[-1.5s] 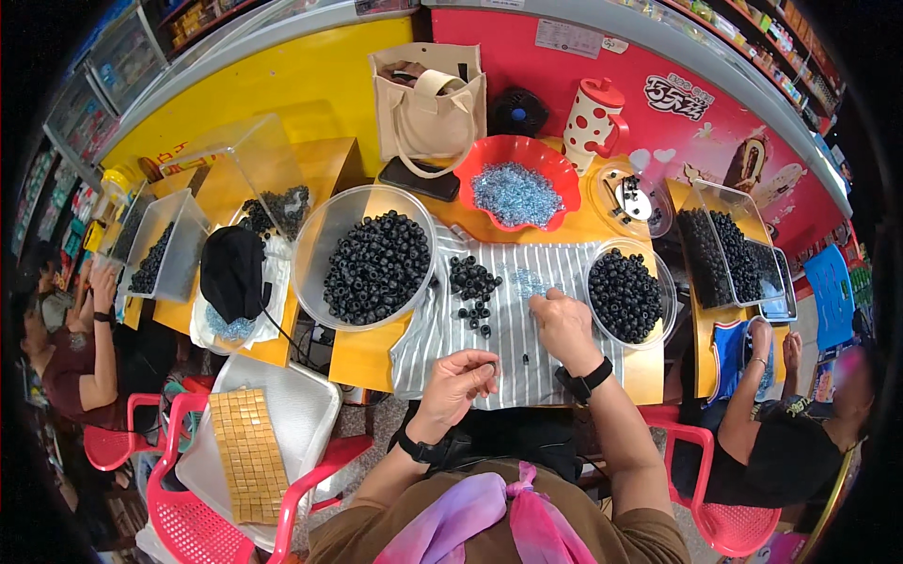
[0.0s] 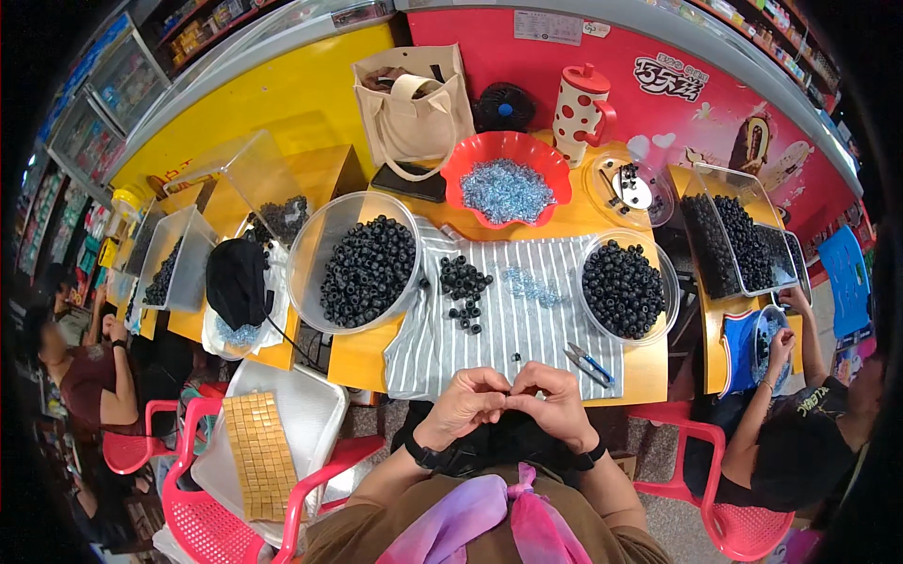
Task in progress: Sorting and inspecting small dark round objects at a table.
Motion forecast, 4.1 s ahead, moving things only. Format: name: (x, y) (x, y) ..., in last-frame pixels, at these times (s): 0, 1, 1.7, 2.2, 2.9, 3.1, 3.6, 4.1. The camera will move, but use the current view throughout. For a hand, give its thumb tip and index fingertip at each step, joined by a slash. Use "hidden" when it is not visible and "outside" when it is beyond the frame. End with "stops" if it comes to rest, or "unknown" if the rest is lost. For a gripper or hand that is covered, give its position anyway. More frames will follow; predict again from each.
black plastic ring: (506, 393) (503, 377) (510, 396) (518, 412) (525, 410) (527, 409) (533, 408) hidden
small black plastic insert: (516, 357) (509, 380) hidden hidden hidden hidden hidden hidden
left hand: (501, 391)/(502, 386) (492, 377)/(501, 366) (506, 397)/(512, 391) (514, 412)/(530, 367) (513, 409)/(528, 369) (508, 403)/(521, 363) (523, 404)/(537, 373) (500, 411)/(509, 392)
right hand: (509, 401)/(515, 394) (514, 384)/(518, 377) (511, 405)/(522, 404) (521, 424)/(512, 403) (509, 427)/(508, 407) (504, 418)/(507, 398) (521, 421)/(527, 399) (589, 371)/(591, 360)

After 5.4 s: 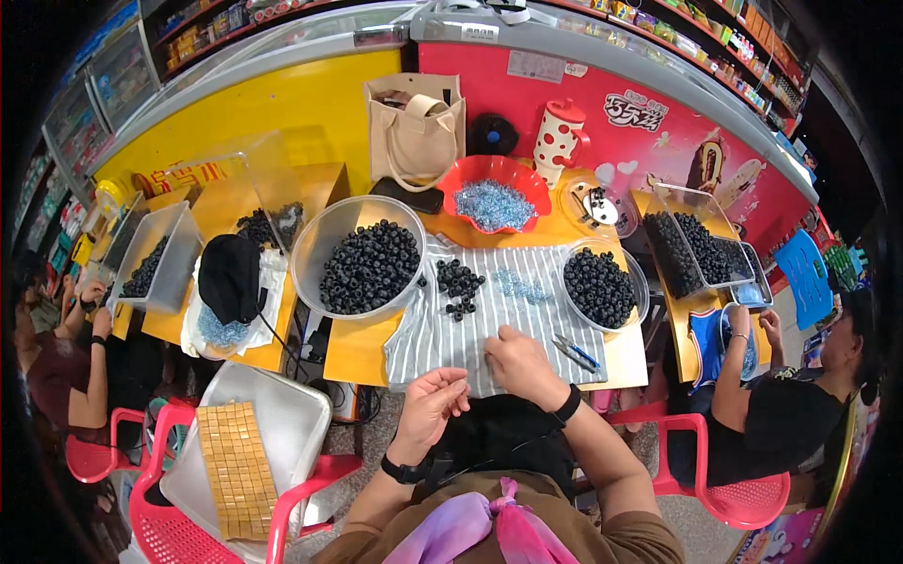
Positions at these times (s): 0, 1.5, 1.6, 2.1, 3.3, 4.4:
black plastic ring: hidden (505, 370) (506, 371) (509, 377) (474, 362) (476, 369)
left hand: (461, 383)/(465, 374) (497, 368)/(504, 361) (499, 369)/(506, 362) (504, 375)/(509, 374) (463, 359)/(475, 355) (465, 366)/(475, 361)
right hand: (497, 352)/(497, 351) (519, 374)/(523, 371) (519, 374)/(523, 371) (510, 385)/(518, 380) (479, 308)/(469, 299) (480, 290)/(482, 285)

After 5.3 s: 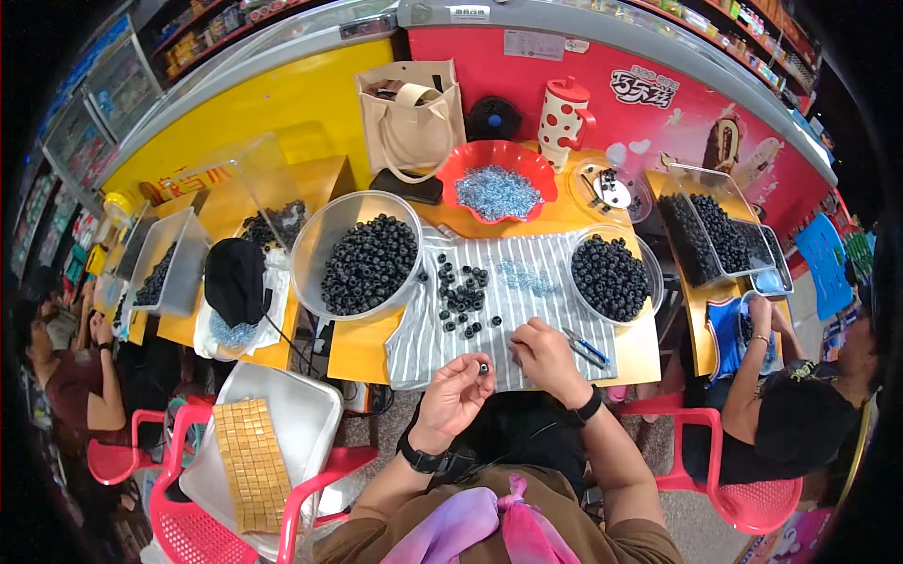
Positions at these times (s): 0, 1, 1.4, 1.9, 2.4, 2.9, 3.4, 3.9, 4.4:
black plastic ring: (484, 368) (505, 361) (508, 362) (511, 366) (509, 376) (511, 380) (512, 383) hidden hidden
left hand: (471, 363)/(484, 358) (493, 356)/(504, 352) (497, 360)/(504, 353) (504, 363)/(509, 343) (504, 367)/(510, 332) (506, 370)/(514, 345) (508, 373)/(511, 343) (510, 386)/(512, 350) (512, 385)/(518, 350)
right hand: (516, 346)/(521, 345) (518, 367)/(518, 359) (516, 369)/(518, 363) (514, 373)/(517, 360) (510, 387)/(504, 363) (510, 387)/(508, 368) (513, 393)/(509, 370) (516, 395)/(506, 384) (519, 392)/(516, 373)

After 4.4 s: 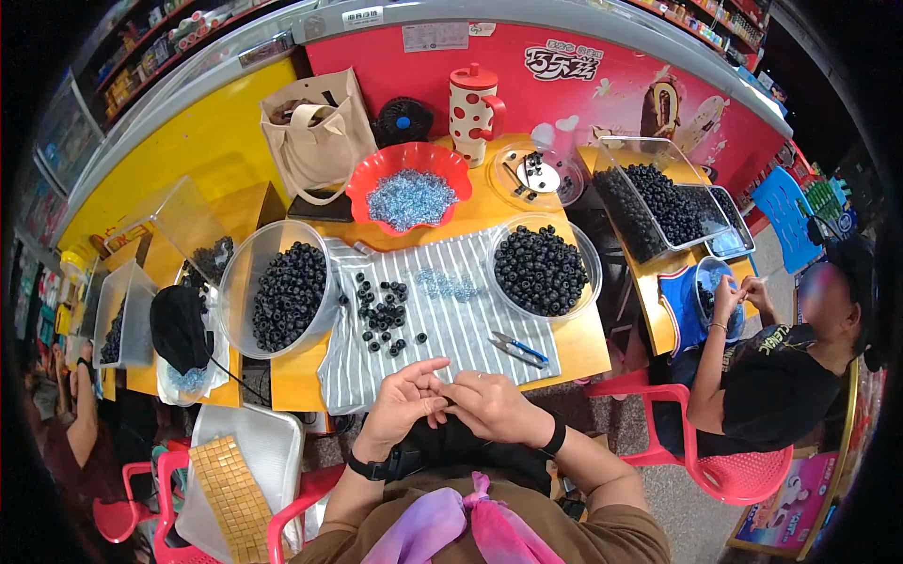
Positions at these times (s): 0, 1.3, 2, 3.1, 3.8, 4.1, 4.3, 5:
left hand: (445, 400)/(448, 363) (408, 359)/(409, 343) (408, 359)/(409, 343) (417, 370)/(419, 355) (442, 370)/(446, 366) (445, 370)/(450, 361) (444, 371)/(450, 363) (441, 375)/(446, 368)
right hand: (452, 407)/(445, 388) (501, 352)/(501, 350) (470, 314)/(458, 296) (445, 352)/(449, 347) (455, 373)/(457, 369) stops

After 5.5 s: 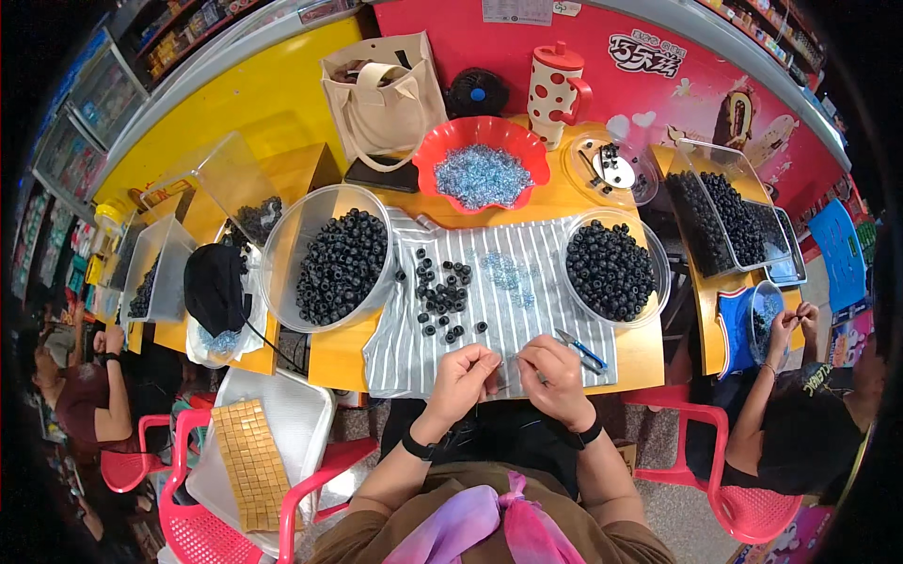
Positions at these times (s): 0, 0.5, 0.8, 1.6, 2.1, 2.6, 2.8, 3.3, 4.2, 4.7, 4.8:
black plastic ring: (481, 327) (481, 327) (481, 327) (481, 327) (481, 327) (486, 330) (475, 343) (486, 380) (455, 401) (426, 376) (426, 373)
left hand: (497, 357)/(500, 368) (496, 357)/(503, 356) (496, 363)/(502, 357) (498, 356)/(502, 366) (479, 341)/(474, 332) (479, 338)/(478, 334) (478, 345)/(479, 333) (482, 384)/(490, 369) (447, 392)/(461, 385) (417, 374)/(431, 366) (420, 375)/(432, 364)
right hand: (523, 359)/(525, 359) (514, 366)/(513, 360) (511, 367)/(508, 363) (514, 367)/(515, 364) (540, 351)/(539, 348) (534, 350)/(535, 344) (531, 351)/(536, 345) (499, 389)/(499, 384) (482, 385)/(486, 377) (476, 300)/(466, 290) (475, 305)/(468, 297)

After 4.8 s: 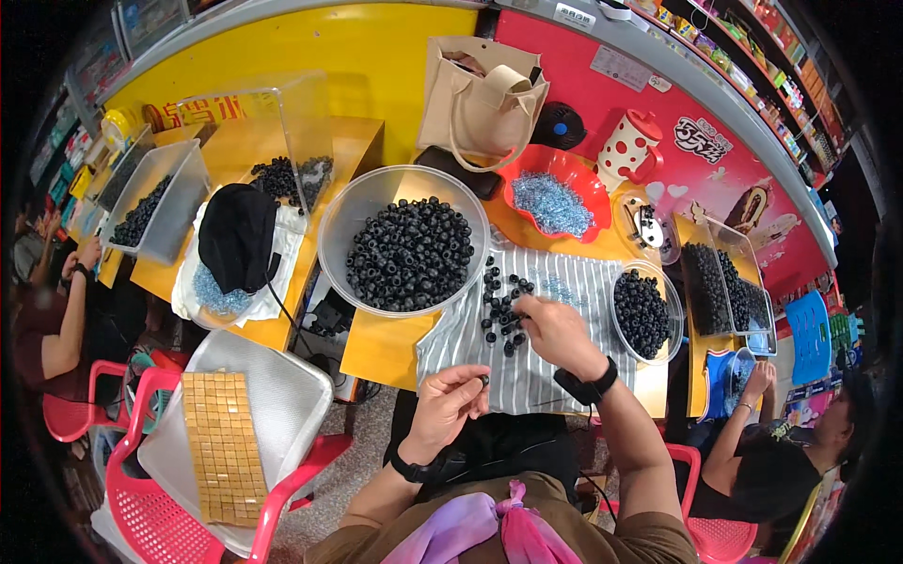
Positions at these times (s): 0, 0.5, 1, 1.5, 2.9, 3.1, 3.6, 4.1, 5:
black plastic ring: (484, 379) (486, 381) (482, 380) (530, 395) (554, 410) (556, 415) (562, 425) stops
left hand: (474, 380)/(486, 371) (481, 384)/(489, 372) (476, 385)/(483, 373) (522, 396)/(531, 385) (545, 411)/(552, 403) (548, 414)/(555, 399) (557, 425)/(557, 375) (560, 421)/(560, 380) (554, 425)/(562, 409)
right hand: (529, 322)/(522, 313) (528, 317)/(529, 315) (545, 326)/(552, 326) (571, 391)/(576, 380) (551, 421)/(562, 411) (552, 426)/(559, 406) (556, 434)/(556, 413) (555, 434)/(563, 410) (555, 433)/(566, 405)

